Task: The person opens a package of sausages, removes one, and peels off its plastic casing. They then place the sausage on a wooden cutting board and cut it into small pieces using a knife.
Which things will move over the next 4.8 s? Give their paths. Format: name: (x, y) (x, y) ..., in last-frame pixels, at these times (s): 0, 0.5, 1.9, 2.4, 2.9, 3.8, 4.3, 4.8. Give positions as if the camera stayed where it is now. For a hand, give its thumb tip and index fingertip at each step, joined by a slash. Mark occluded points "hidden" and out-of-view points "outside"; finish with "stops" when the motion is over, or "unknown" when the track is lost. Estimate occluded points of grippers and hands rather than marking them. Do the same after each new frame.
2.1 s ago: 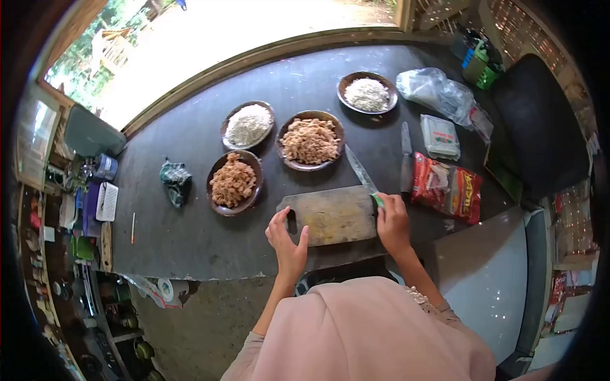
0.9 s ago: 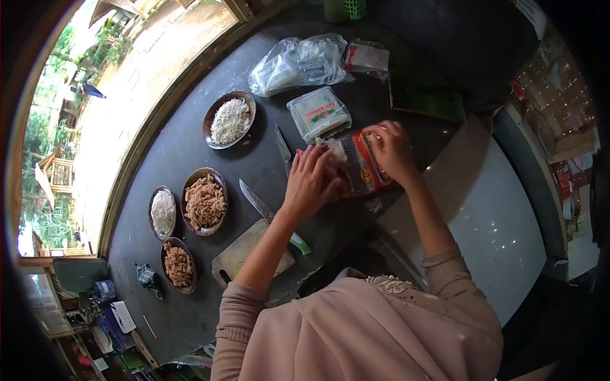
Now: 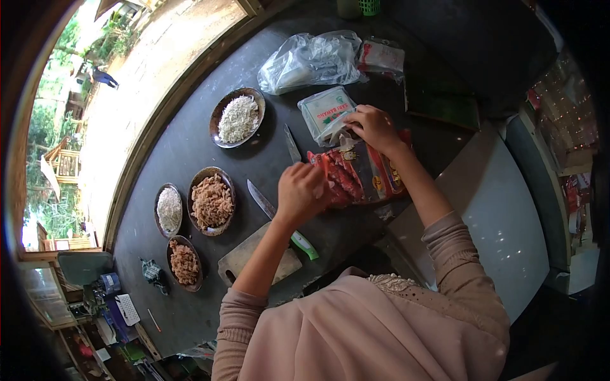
red sausage package: (360, 172) (369, 174) (369, 165) (351, 178) (347, 180) (336, 182) (338, 186) (353, 184)
small clear plastic scrap: (345, 138) (335, 143) (389, 112) stops
left hand: (323, 186)/(318, 182) (329, 149)/(331, 135) (357, 198)/(339, 153) (345, 203)/(335, 169) (334, 204)/(321, 154) (315, 166)/(305, 166) stops
right hand: (350, 126)/(347, 120) (339, 151)/(340, 143) (399, 166)/(395, 160) (370, 187)/(372, 183) (367, 184)/(371, 183) (356, 191)/(356, 186) (353, 190)/(355, 187) (381, 192)/(380, 187)

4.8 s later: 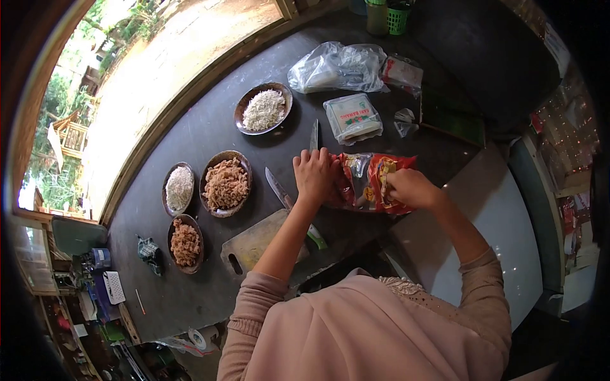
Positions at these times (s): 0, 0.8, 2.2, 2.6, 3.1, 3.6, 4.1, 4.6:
green-handled knife: (291, 207) (291, 207) (280, 249) (280, 249) (276, 243) (283, 248) (292, 256) (286, 249)
pale sausage: hidden (272, 230) (268, 251) (267, 251) (269, 249) stops
left hand: (337, 161)/(326, 158) (266, 231)/(265, 218) (272, 252)/(268, 249) stops
right hand: (392, 192)/(391, 187) (293, 248)/(280, 237) (300, 277)/(284, 256) (300, 278)/(284, 256) (293, 272)/(278, 248) (301, 278)/(286, 254) (310, 288)/(294, 262) (303, 276)/(289, 253)

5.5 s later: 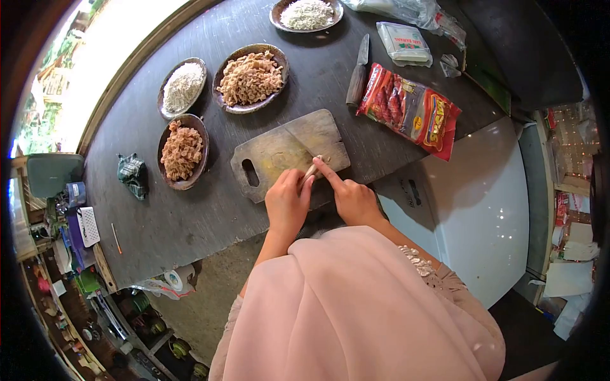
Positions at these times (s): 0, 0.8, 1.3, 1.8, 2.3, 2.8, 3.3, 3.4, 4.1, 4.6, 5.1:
green-handled knife: (312, 156) (343, 160) (348, 164) (345, 166) (345, 167) (344, 168) (345, 170) (345, 169) (344, 167) (352, 147) (309, 104)
pale sausage: (308, 174) (267, 187) (272, 186) (271, 183) (269, 183) (268, 186) (268, 186) (268, 186) (269, 187) (272, 182) (272, 182)
left hand: (311, 178)/(303, 178) (304, 172)/(293, 164) (314, 159)/(309, 155) (302, 160)/(296, 160) (306, 160)/(299, 158) (308, 160)/(305, 158) (307, 162)/(304, 159) (307, 161)/(304, 159) (308, 160)/(305, 159) (312, 149)/(311, 140) (239, 69)/(237, 68)
right hand: (339, 191)/(318, 160) (358, 181)/(354, 149) (363, 179)/(370, 176) (360, 179)/(369, 175) (359, 181)/(368, 177) (358, 183)/(367, 179) (357, 184)/(365, 179) (357, 183)/(366, 179) (360, 183)/(368, 179) (372, 165)/(375, 164) (332, 118)/(342, 110)

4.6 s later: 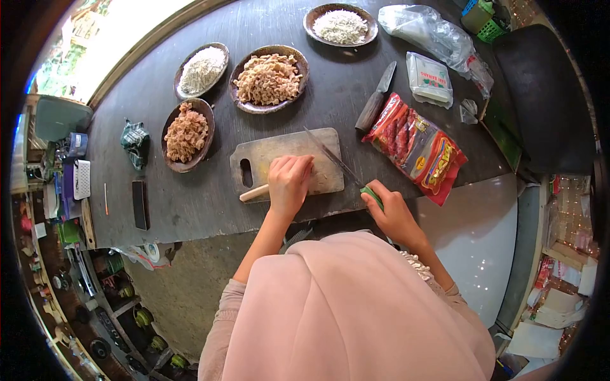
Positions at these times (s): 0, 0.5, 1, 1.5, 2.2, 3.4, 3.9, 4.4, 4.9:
green-handled knife: (350, 173) (319, 121) (292, 103) (302, 115) (325, 138) (351, 183) (359, 178) (364, 160) (332, 169)
pale sausage: (262, 190) (262, 190) (262, 190) (262, 190) (266, 188) (228, 183) (231, 179) (233, 170) (225, 155)
left hand: (311, 165)/(312, 156) (260, 70)/(257, 67) (253, 70)/(243, 56) (270, 78)/(273, 78) (262, 197)/(259, 185) (230, 191)/(226, 168) (227, 183)/(229, 163) (229, 177)/(233, 156) (221, 164)/(220, 142)
right hand: (364, 196)/(368, 195) (337, 141)/(349, 135) (308, 122)/(317, 112) (313, 129)/(327, 125) (342, 176)/(348, 164) (389, 206)/(398, 195) (393, 199)/(403, 188) (396, 190)/(406, 180) (372, 198)/(374, 193)

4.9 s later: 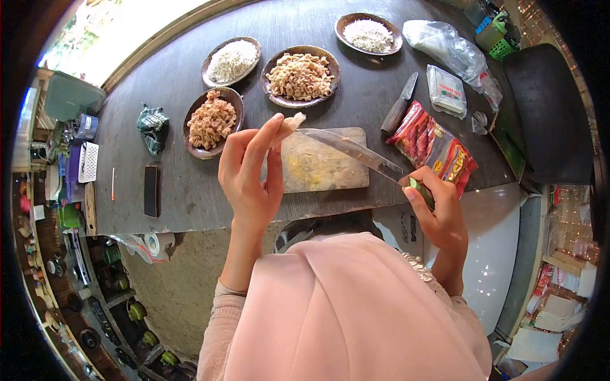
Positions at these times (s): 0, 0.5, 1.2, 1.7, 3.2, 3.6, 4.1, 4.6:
green-handled knife: (372, 160) (371, 155) (362, 155) (360, 151) (341, 105) (351, 102) (396, 100) (401, 123)
pale sausage: (283, 131) (283, 130) (265, 134) (268, 126) (320, 155) (324, 161) (328, 159) (296, 160)
left hand: (271, 142)/(281, 118) (279, 141)/(285, 116) (268, 139)/(260, 116) (269, 133)/(264, 109) (327, 155)/(327, 150) (313, 153)/(327, 156) (325, 163)/(326, 153) (288, 158)/(301, 147)
right hand: (408, 188)/(407, 184) (398, 185)/(407, 179) (386, 186)/(398, 178) (384, 183)/(396, 175) (334, 155)/(339, 152) (331, 160)/(335, 157) (336, 164)/(343, 157) (392, 149)/(389, 144)

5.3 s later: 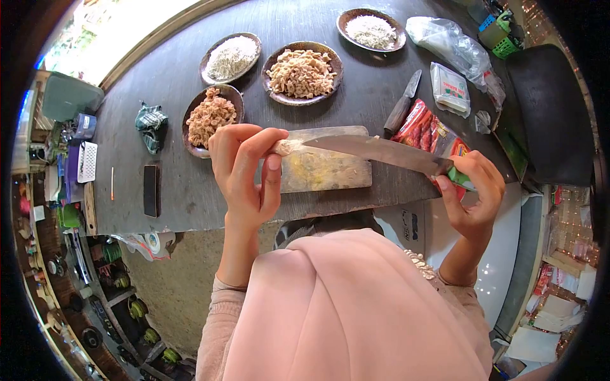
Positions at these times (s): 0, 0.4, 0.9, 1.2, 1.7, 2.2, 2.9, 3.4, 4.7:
green-handled knife: (396, 154) (391, 151) (381, 143) (380, 141) (372, 139) (408, 100) (426, 86) (442, 105) (401, 152)
pale sausage: (281, 148) (284, 144) (276, 127) (271, 124) (273, 120) (289, 133) (337, 150) (331, 153) (278, 155)
left hand: (277, 150)/(279, 132) (284, 145)/(284, 131) (276, 131)/(274, 118) (265, 127)/(264, 112) (263, 124)/(263, 111) (290, 135)/(280, 118) (334, 159)/(333, 137) (328, 158)/(328, 143) (273, 159)/(265, 134)
right hand: (438, 177)/(448, 163) (431, 174)/(443, 160) (412, 169)/(426, 155) (411, 167)/(424, 153) (402, 163)/(413, 152) (409, 150)/(409, 149) (346, 156)/(355, 150) (344, 162)/(350, 156) (445, 167)/(461, 155)

